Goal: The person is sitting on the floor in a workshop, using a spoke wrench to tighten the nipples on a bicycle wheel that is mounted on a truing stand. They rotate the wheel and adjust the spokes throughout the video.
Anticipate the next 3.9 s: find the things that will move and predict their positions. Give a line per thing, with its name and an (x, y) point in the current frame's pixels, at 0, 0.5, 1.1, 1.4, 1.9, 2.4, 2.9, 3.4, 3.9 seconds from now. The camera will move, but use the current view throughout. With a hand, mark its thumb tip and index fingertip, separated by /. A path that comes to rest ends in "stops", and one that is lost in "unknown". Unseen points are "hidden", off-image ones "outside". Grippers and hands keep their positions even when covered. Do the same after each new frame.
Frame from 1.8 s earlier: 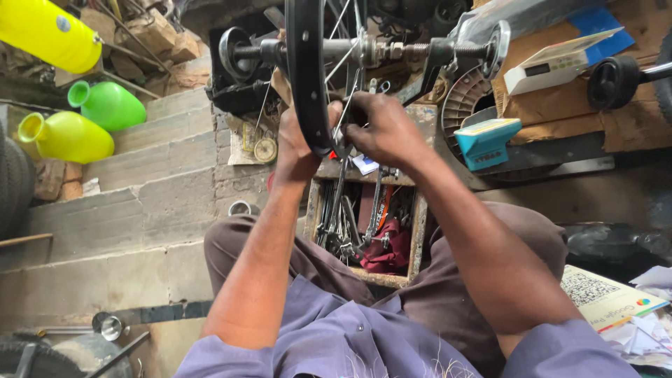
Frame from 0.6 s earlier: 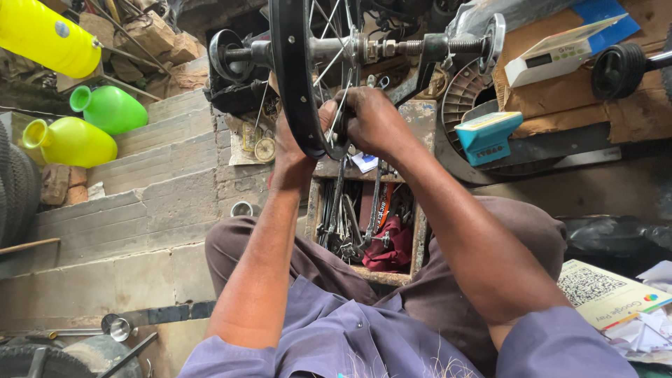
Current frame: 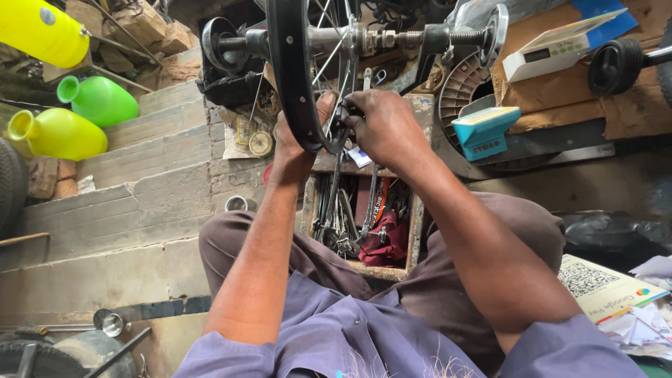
left hand: (330, 96)/(332, 107) (330, 97)/(325, 117) (334, 94)/(326, 103) (328, 95)/(330, 105) (330, 95)/(333, 93) stops

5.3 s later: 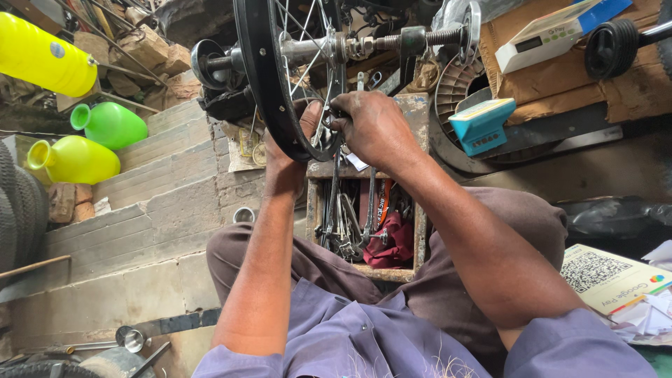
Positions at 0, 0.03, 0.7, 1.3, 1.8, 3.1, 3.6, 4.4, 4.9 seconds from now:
small round metal spoke wrench: (330, 116) (330, 116) (355, 101) (331, 127) (320, 126) stops
left hand: (315, 108)/(321, 112) (315, 108)/(321, 113) (313, 105)/(314, 105) (307, 104)/(314, 121) (308, 103)/(310, 114) (305, 101)/(318, 125) (308, 102)/(314, 135) (311, 101)/(307, 117) (306, 99)/(307, 124)
right hand: (333, 122)/(336, 108) (333, 122)/(335, 109) (360, 102)/(358, 89) (338, 127)/(332, 112) (330, 123)/(321, 110) (333, 136)/(325, 122) (335, 121)/(333, 107) (336, 123)/(318, 105) (332, 127)/(330, 107)

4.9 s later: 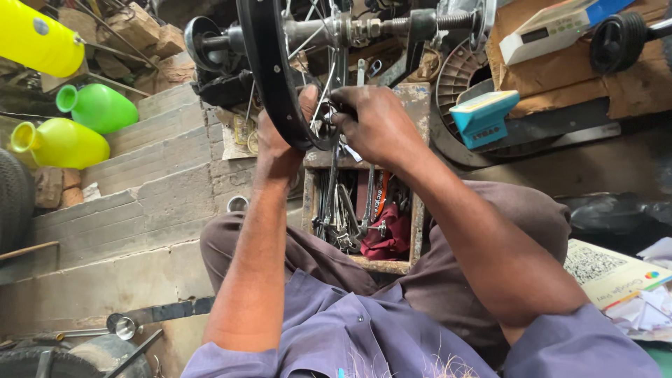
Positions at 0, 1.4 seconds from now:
left hand: (310, 85)/(310, 111) (311, 82)/(308, 97)

